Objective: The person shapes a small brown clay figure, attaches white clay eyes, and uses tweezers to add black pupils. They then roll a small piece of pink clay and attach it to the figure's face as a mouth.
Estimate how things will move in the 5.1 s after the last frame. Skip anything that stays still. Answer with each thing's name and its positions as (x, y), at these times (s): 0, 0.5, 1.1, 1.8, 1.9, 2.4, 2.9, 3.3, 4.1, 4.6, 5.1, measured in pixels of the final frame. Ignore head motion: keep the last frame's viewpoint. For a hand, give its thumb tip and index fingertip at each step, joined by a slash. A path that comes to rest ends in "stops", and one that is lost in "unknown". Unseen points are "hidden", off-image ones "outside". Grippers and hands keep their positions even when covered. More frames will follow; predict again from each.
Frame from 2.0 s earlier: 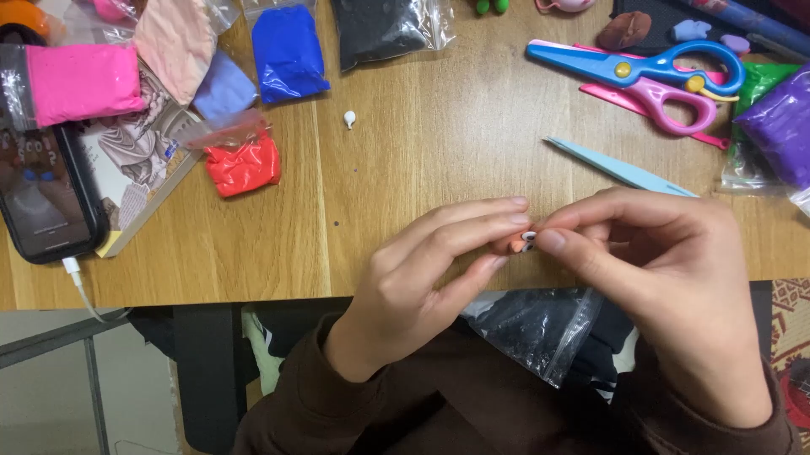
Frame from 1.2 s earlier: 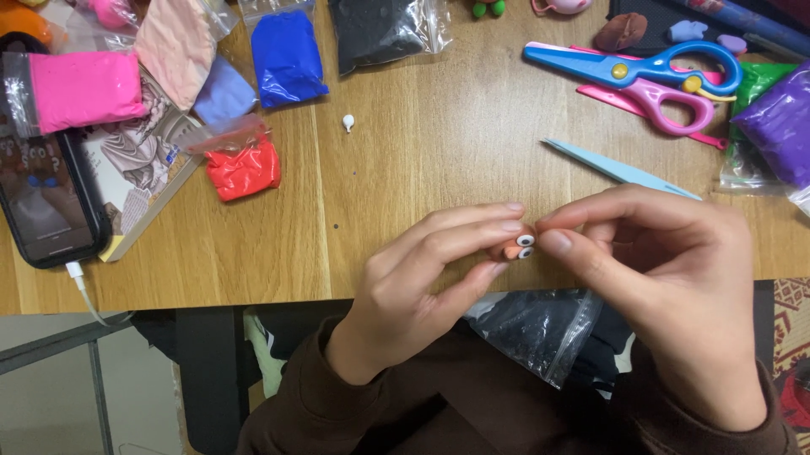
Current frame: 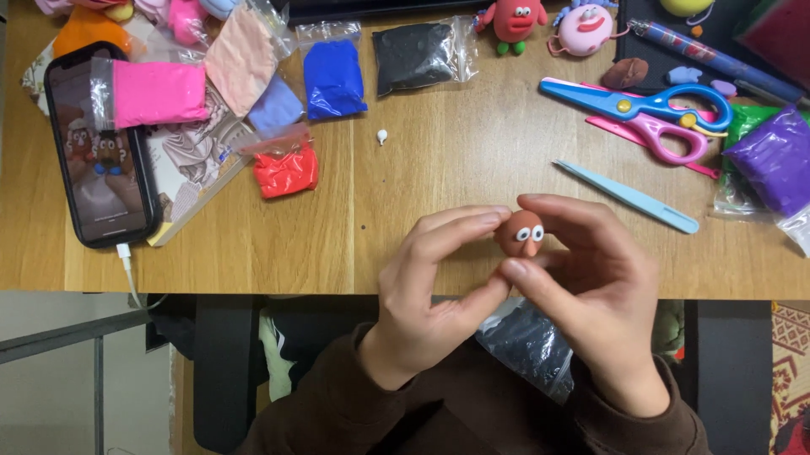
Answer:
brown clay figure with eyes: (521, 235) (523, 254) (524, 251) (522, 249) (523, 250) (522, 249) (525, 249) (525, 249) (517, 255) stops
left hand: (513, 261)/(490, 222) (491, 249)/(491, 233) (506, 256)/(503, 244) (500, 256)/(500, 253) (498, 258)/(498, 251) (500, 257)/(500, 253) (505, 258)/(502, 250) (506, 254)/(503, 250) (497, 275)/(501, 227) (487, 251)/(499, 217) (497, 245)/(509, 227)
right hand: (508, 265)/(530, 204) (510, 280)/(534, 221) (509, 274)/(535, 218) (506, 271)/(535, 217) (506, 271)/(535, 217) (504, 269)/(536, 216) (508, 269)/(540, 218) (508, 271)/(540, 217) (512, 287)/(537, 222) (499, 283)/(534, 229) (501, 283)/(533, 232)

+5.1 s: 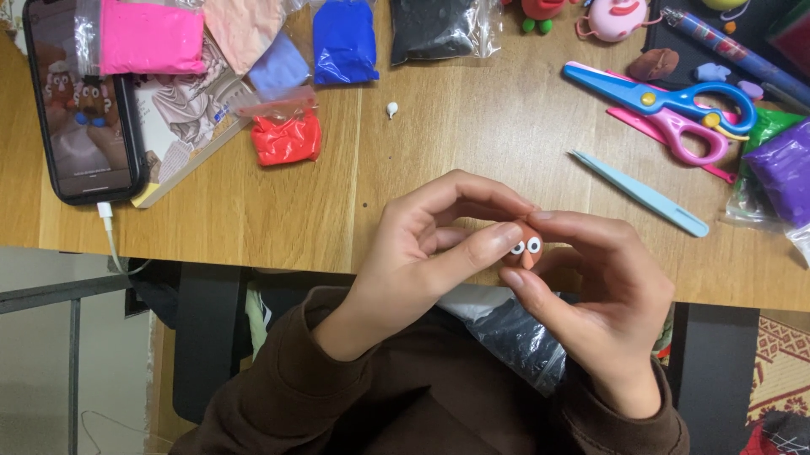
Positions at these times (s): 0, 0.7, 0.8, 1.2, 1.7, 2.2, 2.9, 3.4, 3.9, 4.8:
brown clay figure with eyes: (524, 245) (530, 240) (534, 243) (521, 237) (517, 261) (508, 264) (502, 259) (495, 250) (522, 290) (528, 297)
left hand: (515, 233)/(527, 215) (513, 250)/(542, 208) (520, 257)/(546, 209) (506, 252)/(523, 203) (508, 262)/(533, 226) (499, 262)/(524, 239) (482, 273)/(513, 224) (511, 284)/(514, 200) (522, 317)/(540, 259) (527, 324)/(551, 259)
right hand: (507, 274)/(546, 223) (510, 268)/(565, 218) (517, 269)/(580, 219) (523, 278)/(575, 237) (515, 297)/(552, 266) (517, 326)/(579, 268) (572, 248)/(582, 217) (584, 215)/(594, 198) (544, 313)/(555, 272) (544, 322)/(546, 284)

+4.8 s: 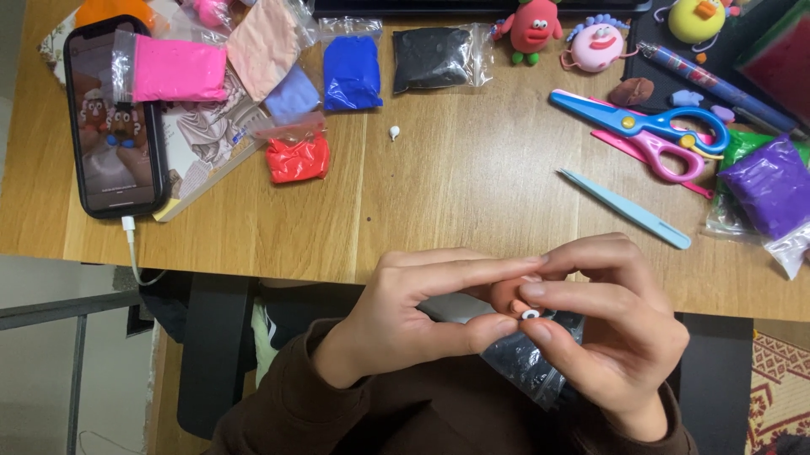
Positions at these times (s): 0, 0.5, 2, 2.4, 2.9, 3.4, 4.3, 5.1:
brown clay figure with eyes: (518, 298) (515, 287) (503, 286) (505, 286) (507, 281) (505, 274) (533, 259) (540, 265)
left hand: (517, 323)/(537, 263) (512, 317)/(527, 259) (504, 300)/(524, 268) (493, 307)/(525, 260) (499, 300)/(520, 252) (496, 296)/(518, 247) (532, 297)/(523, 229) (529, 290)/(534, 260)
right hand: (533, 322)/(535, 287) (538, 316)/(556, 295) (503, 305)/(544, 291) (506, 301)/(532, 278) (510, 292)/(528, 275) (521, 297)/(527, 260) (561, 275)/(557, 236) (544, 271)/(545, 233)

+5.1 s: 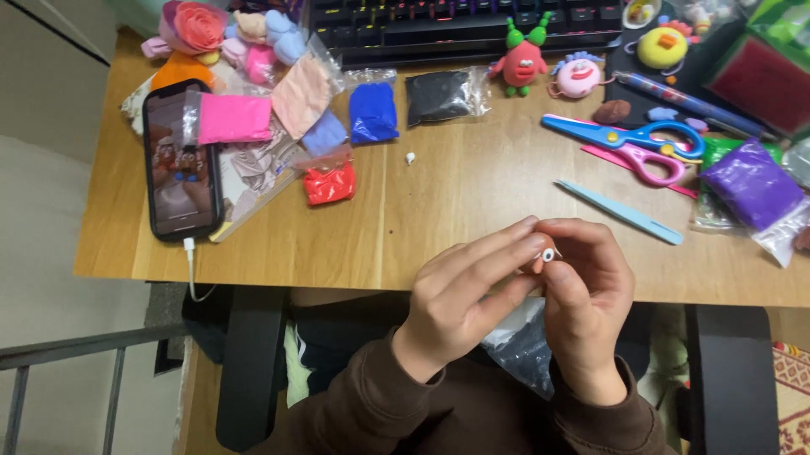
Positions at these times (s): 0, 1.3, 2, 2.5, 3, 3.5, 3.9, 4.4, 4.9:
brown clay figure with eyes: (542, 252) (532, 262) (519, 254) (512, 222) (514, 225) (528, 256) (527, 261) (527, 262) (526, 254)
left hand: (533, 271)/(533, 240) (527, 279)/(536, 241) (520, 266)/(524, 237) (513, 232)/(520, 206) (511, 232)/(518, 206) (515, 257)/(521, 245) (517, 256)/(516, 246) (518, 260)/(518, 248) (510, 253)/(517, 235)
right hand: (547, 259)/(547, 230) (549, 277)/(555, 255) (545, 280)/(562, 244) (608, 211)/(626, 187) (595, 229)/(616, 203) (518, 263)/(531, 236) (518, 268)/(531, 240) (515, 267)/(532, 244) (510, 265)/(533, 239)

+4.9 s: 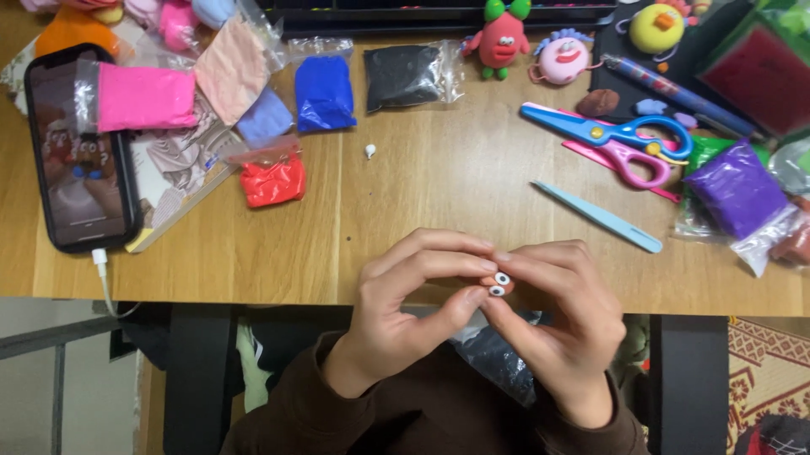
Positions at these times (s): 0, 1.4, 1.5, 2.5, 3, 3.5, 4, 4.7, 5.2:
brown clay figure with eyes: (497, 283) (471, 211) (469, 208) (466, 207) (469, 211) (470, 213) (475, 215) stops
light blue tweezers: (597, 216) (568, 294) (551, 295) (546, 289) (584, 271) (588, 266) (602, 268) (588, 270) (587, 266)
left hand: (479, 288)/(488, 266) (458, 221)/(471, 201) (456, 218)/(468, 198) (453, 220)/(464, 195) (457, 222)/(470, 189) (460, 223)/(473, 190) (463, 226)/(480, 186) (469, 231)/(479, 194) (466, 228)/(482, 197)
right hand: (480, 290)/(505, 262) (556, 294)/(569, 272) (535, 292)/(570, 273) (534, 286)/(558, 270) (576, 271)/(579, 255) (568, 266)/(582, 243) (589, 267)/(599, 260) (583, 269)/(579, 256) (577, 267)/(577, 255)

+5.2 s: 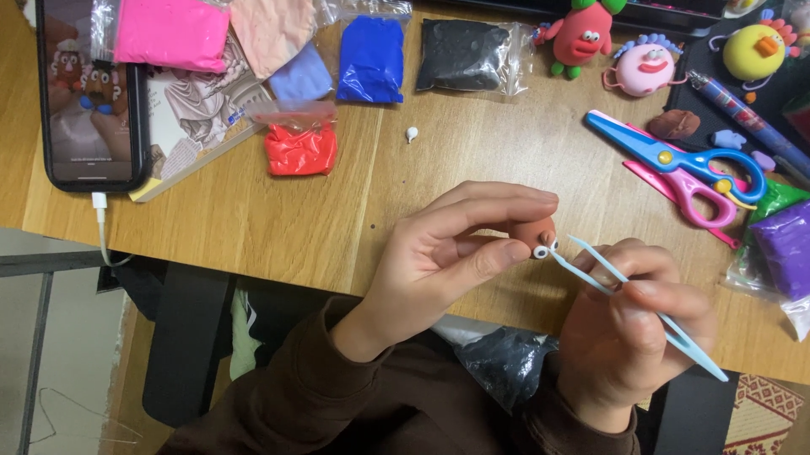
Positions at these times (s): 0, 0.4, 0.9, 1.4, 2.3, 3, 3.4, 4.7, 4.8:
brown clay figure with eyes: (535, 236) (535, 238) (537, 239) (539, 240) (548, 243) (550, 239) (549, 258) (545, 335) (544, 333)
light blue tweezers: (643, 310) (643, 310) (644, 306) (644, 306) (661, 301) (665, 291) (630, 248) (656, 287) (656, 287)
left hand: (521, 247)/(545, 214) (522, 249)/(547, 213) (524, 250)/(548, 214) (526, 249)/(554, 214) (528, 254)/(552, 212) (529, 249)/(560, 225) (536, 284)/(548, 231) (528, 360)/(552, 312) (528, 355)/(554, 312)
right hand: (628, 307)/(632, 294) (627, 307)/(635, 295) (626, 304)/(634, 289) (627, 304)/(634, 288) (660, 303)/(651, 270) (647, 264)/(638, 248) (653, 282)/(616, 208) (556, 343)/(578, 331) (558, 345)/(582, 325)

